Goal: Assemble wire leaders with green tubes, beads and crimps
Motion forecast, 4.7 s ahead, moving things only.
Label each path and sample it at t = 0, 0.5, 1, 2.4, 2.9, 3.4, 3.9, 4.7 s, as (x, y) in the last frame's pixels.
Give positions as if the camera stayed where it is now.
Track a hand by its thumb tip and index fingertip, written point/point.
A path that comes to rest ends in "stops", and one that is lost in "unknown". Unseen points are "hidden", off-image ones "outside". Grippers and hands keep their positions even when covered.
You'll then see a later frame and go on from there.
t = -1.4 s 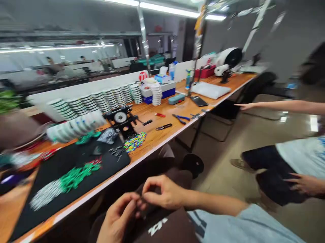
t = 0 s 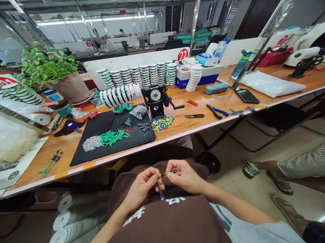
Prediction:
blue-handled pliers: (216, 111) (216, 111) hidden (168, 178) (170, 180) (171, 180) (167, 178) (173, 177)
wire leader with green tubes: (160, 180) (158, 175) (157, 170) (153, 171) (155, 173) (156, 174) (157, 174) (159, 169)
right hand: (164, 177)/(169, 177) (196, 123)/(195, 122) unknown

